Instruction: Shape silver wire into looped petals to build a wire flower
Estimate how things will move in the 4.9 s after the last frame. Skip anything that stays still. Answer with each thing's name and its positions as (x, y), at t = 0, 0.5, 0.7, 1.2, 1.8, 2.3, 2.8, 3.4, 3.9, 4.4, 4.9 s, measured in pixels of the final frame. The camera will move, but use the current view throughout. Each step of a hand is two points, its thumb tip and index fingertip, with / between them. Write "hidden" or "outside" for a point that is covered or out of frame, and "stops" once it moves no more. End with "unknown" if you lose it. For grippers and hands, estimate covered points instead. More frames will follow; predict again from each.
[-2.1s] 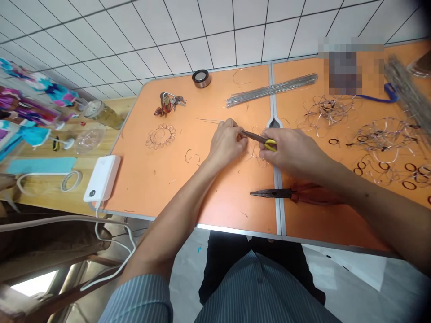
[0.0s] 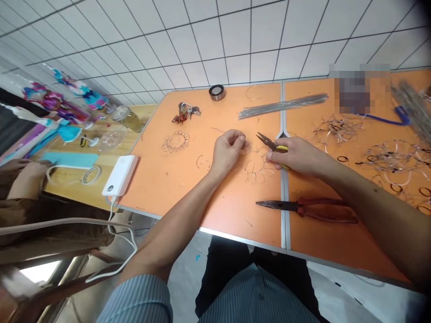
yellow-handled pliers: (276, 148) (269, 142) (269, 139) (269, 140) (270, 141) (269, 141) (266, 142) stops
looped silver wire flower: (257, 165) (257, 161) (255, 161) (254, 162) (253, 162) (246, 163) (242, 165) (236, 166) stops
left hand: (245, 138)/(244, 140) (249, 139)/(252, 139) (248, 139)/(253, 140) (249, 139)/(253, 142) (249, 140)/(254, 143) (254, 141)/(257, 138) (248, 141)/(254, 140) stops
right hand: (266, 156)/(272, 157) (264, 143)/(279, 157) (262, 139)/(280, 152) (261, 139)/(278, 152) (261, 141)/(278, 153) (263, 139)/(279, 152) (260, 141)/(278, 153) (259, 141)/(276, 152) stops

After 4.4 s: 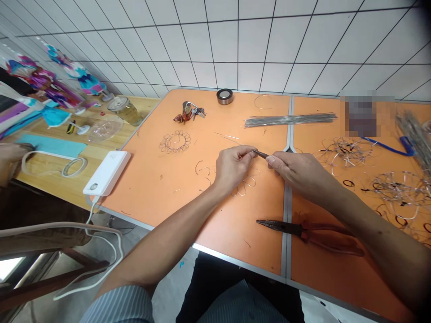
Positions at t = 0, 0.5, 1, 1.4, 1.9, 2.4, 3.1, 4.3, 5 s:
yellow-handled pliers: (271, 159) (271, 159) (272, 158) (272, 157) (273, 156) (282, 148) (294, 140) (290, 142) (281, 146)
looped silver wire flower: (238, 175) (238, 175) (240, 178) (239, 182) (237, 183) (241, 183) (264, 186) (259, 162) (258, 164)
left hand: (251, 153)/(259, 153) (251, 154)/(258, 154) (262, 149)/(261, 156) (263, 149)/(260, 156) (264, 147)/(260, 154) (253, 161)/(254, 150) (267, 170)/(259, 170) (259, 139)/(253, 141) (258, 138)/(255, 142)
right hand: (268, 158)/(279, 173) (267, 159)/(281, 172) (268, 157)/(280, 171) (267, 157)/(279, 169) (271, 156)/(279, 167) (282, 149)/(285, 156) (294, 141)/(292, 149) (255, 148)/(266, 147) (261, 156)/(261, 148)

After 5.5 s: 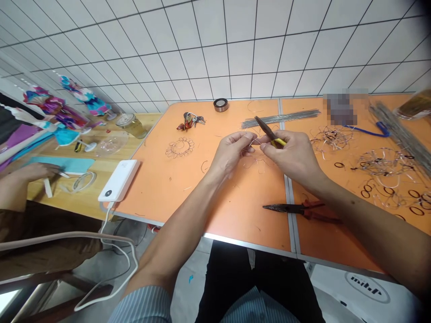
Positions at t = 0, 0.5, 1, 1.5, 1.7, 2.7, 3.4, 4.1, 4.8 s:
yellow-handled pliers: (274, 137) (292, 127) (284, 139) (295, 131) (298, 130) (302, 127) (293, 121) (276, 143) (293, 124)
looped silver wire flower: (257, 154) (260, 150) (257, 146) (261, 149) (261, 149) (265, 149) (266, 166) stops
left hand: (257, 132)/(256, 138) (253, 132)/(248, 139) (248, 127)/(244, 134) (254, 130)/(249, 137) (255, 132)/(252, 138) (260, 132)/(258, 143) (273, 148)/(262, 157) (265, 153)/(264, 158) (265, 149)/(262, 156)
right hand: (262, 144)/(259, 144) (275, 130)/(274, 136) (270, 145)/(271, 151) (276, 136)/(278, 140) (276, 137)/(281, 138) (282, 130)/(286, 135) (277, 129)/(274, 129) (273, 140)/(273, 147) (279, 128)/(274, 131)

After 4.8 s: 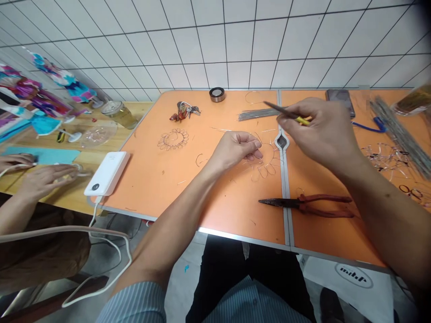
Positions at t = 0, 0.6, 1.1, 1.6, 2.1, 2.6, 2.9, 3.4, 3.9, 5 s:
yellow-handled pliers: (293, 116) (286, 129) (282, 137) (278, 135) (274, 133) (277, 134) (277, 135) (276, 134) (277, 136) (274, 137)
left hand: (263, 142)/(259, 150) (264, 146)/(260, 153) (266, 148)/(262, 153) (273, 145)/(261, 153) (274, 141)/(260, 151) (271, 145)/(259, 153) (271, 145)/(258, 153) (268, 144)/(259, 152) (267, 143)/(258, 151) (269, 147)/(261, 155)
right hand: (278, 120)/(272, 123) (276, 135)/(276, 140) (274, 142)/(273, 145) unknown

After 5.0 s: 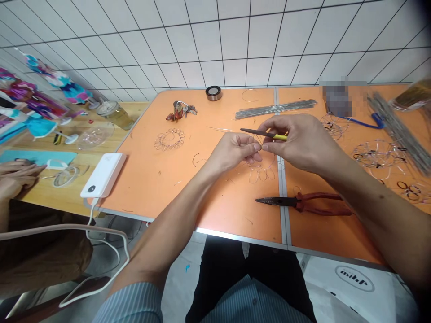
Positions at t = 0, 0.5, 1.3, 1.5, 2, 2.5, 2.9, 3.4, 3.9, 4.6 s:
yellow-handled pliers: (270, 135) (274, 133) (267, 135) (268, 133) (269, 129) (266, 131) (275, 130) (271, 144) (271, 143) (275, 150)
looped silver wire flower: (261, 165) (259, 164) (256, 162) (256, 159) (252, 150) (250, 149) (250, 147) (252, 152) stops
left hand: (266, 145)/(258, 153) (268, 143)/(261, 150) (261, 144)/(256, 146) (262, 139)/(258, 142) (253, 124)/(246, 130) (252, 124)/(245, 130) (249, 114)/(243, 127) (253, 113)/(244, 127) (257, 116)/(248, 129) (257, 114)/(253, 125)
right hand: (262, 144)/(255, 138) (260, 139)/(265, 144) (259, 139)/(257, 135) (262, 140)/(257, 137) (255, 134)/(255, 136) (249, 136)/(254, 143) (264, 131)/(264, 141) (264, 141)/(268, 160) (268, 141)/(275, 160) (272, 140)/(267, 164)

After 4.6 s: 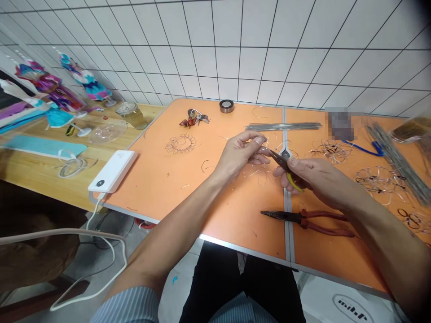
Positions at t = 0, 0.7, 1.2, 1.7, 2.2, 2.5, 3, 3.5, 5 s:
yellow-handled pliers: (286, 166) (289, 169) (309, 154) (298, 154) (294, 153) (290, 154) (291, 152) (287, 154) (286, 155)
looped silver wire flower: (263, 165) (266, 166) (267, 167) (271, 172) (270, 173) (269, 173) stops
left hand: (272, 132)/(265, 140) (277, 135)/(269, 143) (280, 143)/(269, 150) (282, 149)/(275, 155) (277, 153)/(269, 159) (273, 150)/(269, 156) (269, 144)/(265, 152) (268, 145)/(266, 152) (270, 144)/(268, 153)
right hand: (284, 157)/(276, 178) (287, 157)/(274, 180) (286, 158)/(294, 166) (283, 157)/(296, 170) (280, 160)/(281, 160) (278, 159)/(276, 160) (277, 158)/(275, 155) (274, 157)/(274, 156) (277, 157)/(273, 158)

